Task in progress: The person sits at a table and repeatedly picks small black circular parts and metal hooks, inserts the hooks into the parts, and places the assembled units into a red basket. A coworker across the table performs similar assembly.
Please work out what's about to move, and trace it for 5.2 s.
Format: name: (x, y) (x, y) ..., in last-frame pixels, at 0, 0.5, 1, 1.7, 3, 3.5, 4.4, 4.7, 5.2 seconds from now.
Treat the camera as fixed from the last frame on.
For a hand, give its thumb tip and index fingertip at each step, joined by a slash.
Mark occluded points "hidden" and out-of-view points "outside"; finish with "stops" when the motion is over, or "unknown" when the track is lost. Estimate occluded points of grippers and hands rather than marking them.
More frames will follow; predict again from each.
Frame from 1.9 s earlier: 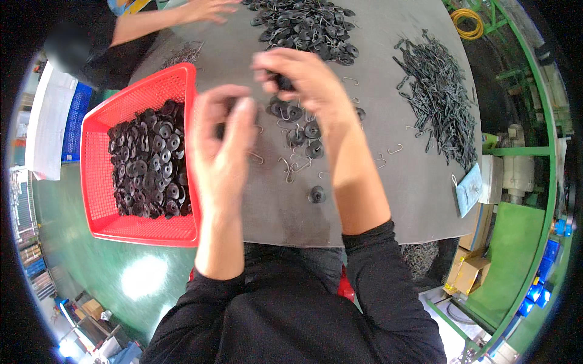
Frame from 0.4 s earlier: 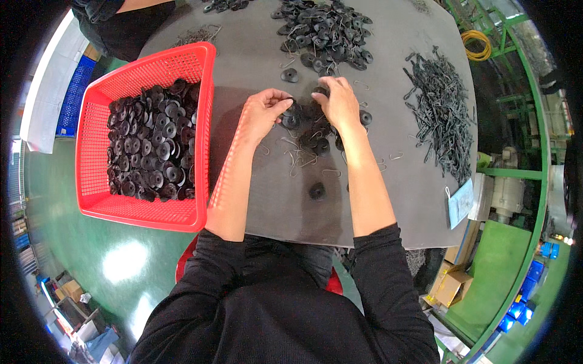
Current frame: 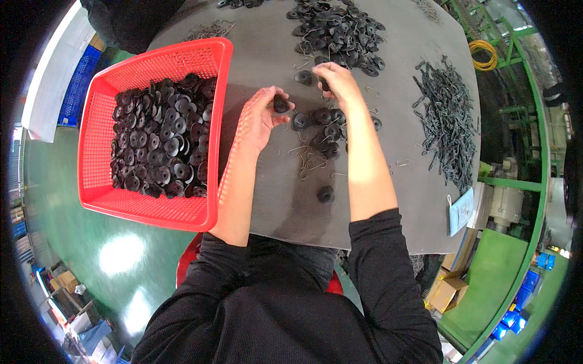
black plastic disc: hidden hidden hidden hidden hidden hidden (329, 130) (330, 124) (343, 129)
small stack of black discs: hidden hidden (320, 108) (341, 113) (373, 119) (374, 137) (373, 125) (377, 147) (394, 151)
black plastic disc: (324, 84) (350, 100) hidden hidden hidden hidden hidden hidden hidden
left hand: (277, 92)/(280, 93) (308, 122)/(300, 120) (299, 116)/(295, 114) (243, 148)/(246, 136) (336, 100)/(329, 102) (335, 137)/(335, 118) (331, 128)/(331, 121) (333, 113)/(335, 115) (344, 136)/(342, 123)
right hand: (312, 71)/(317, 72) (346, 85)/(342, 86) (308, 120)/(318, 106) (339, 110)/(334, 106) (371, 120)/(377, 112) (368, 142)/(376, 135) (372, 127)/(374, 122) (391, 137)/(387, 141) (396, 140)/(390, 136)

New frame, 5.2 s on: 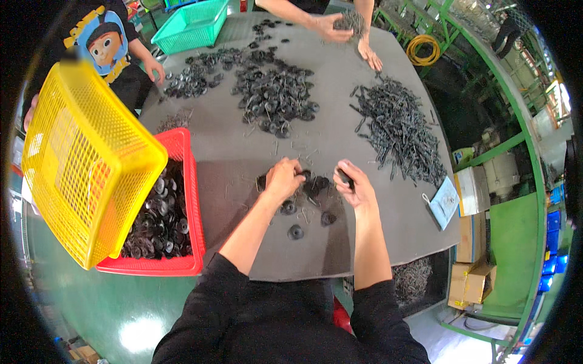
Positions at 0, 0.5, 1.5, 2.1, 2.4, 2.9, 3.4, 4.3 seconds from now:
black plastic disc: hidden (312, 192) (312, 192) (312, 192) (312, 192) (301, 189) (282, 179) (261, 180)
black plastic disc: hidden (322, 183) (322, 183) (322, 183) (322, 183) (335, 189) (316, 188) (307, 177)
black plastic disc: (301, 175) (276, 178) hidden hidden hidden hidden hidden hidden
left hand: (303, 181)/(298, 170) (280, 163)/(283, 168) (165, 196)/(172, 190) (268, 213)/(272, 202) (297, 187)/(297, 179) (304, 192)/(299, 185) (276, 172)/(279, 174) (262, 179)/(261, 178)
right hand: (343, 167)/(338, 167) (358, 179)/(359, 182) (231, 195)/(229, 184) (398, 156)/(403, 148) (333, 179)/(335, 171) (322, 188)/(323, 182) (299, 186)/(305, 183) (313, 174)/(314, 176)

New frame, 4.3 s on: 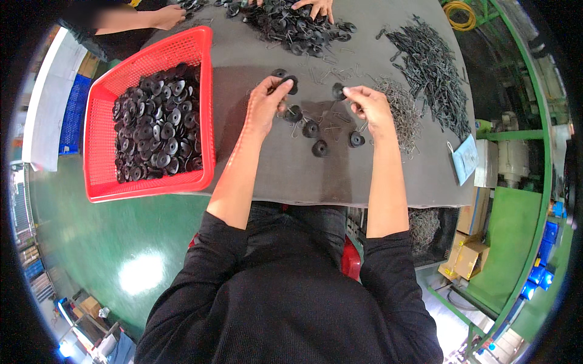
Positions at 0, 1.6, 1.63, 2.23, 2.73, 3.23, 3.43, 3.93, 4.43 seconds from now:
black plastic disc: (320, 148) (320, 148) (320, 148) (320, 148) (320, 148) (320, 148) (311, 129) (319, 118) (320, 117)
black plastic disc: (356, 139) (360, 142) (360, 143) (318, 70) hidden hidden hidden hidden hidden
black plastic disc: (311, 129) (311, 129) (311, 129) (302, 115) (307, 114) (301, 108) (279, 118) hidden hidden
left hand: (290, 85)/(287, 86) (291, 98)/(285, 97) (291, 100)/(286, 99) (294, 111)/(288, 108) (300, 110)/(303, 111) (294, 110)/(293, 104) (274, 107)/(278, 109) (314, 117)/(316, 116) (315, 112)/(316, 113)
right hand: (347, 89)/(346, 92) (348, 143)/(352, 136) (346, 143)/(350, 137) (285, 83)/(301, 74) (319, 108)/(310, 110) (321, 110)/(322, 112) (312, 134)/(323, 125) (324, 122)/(328, 120) (335, 121)/(333, 118)

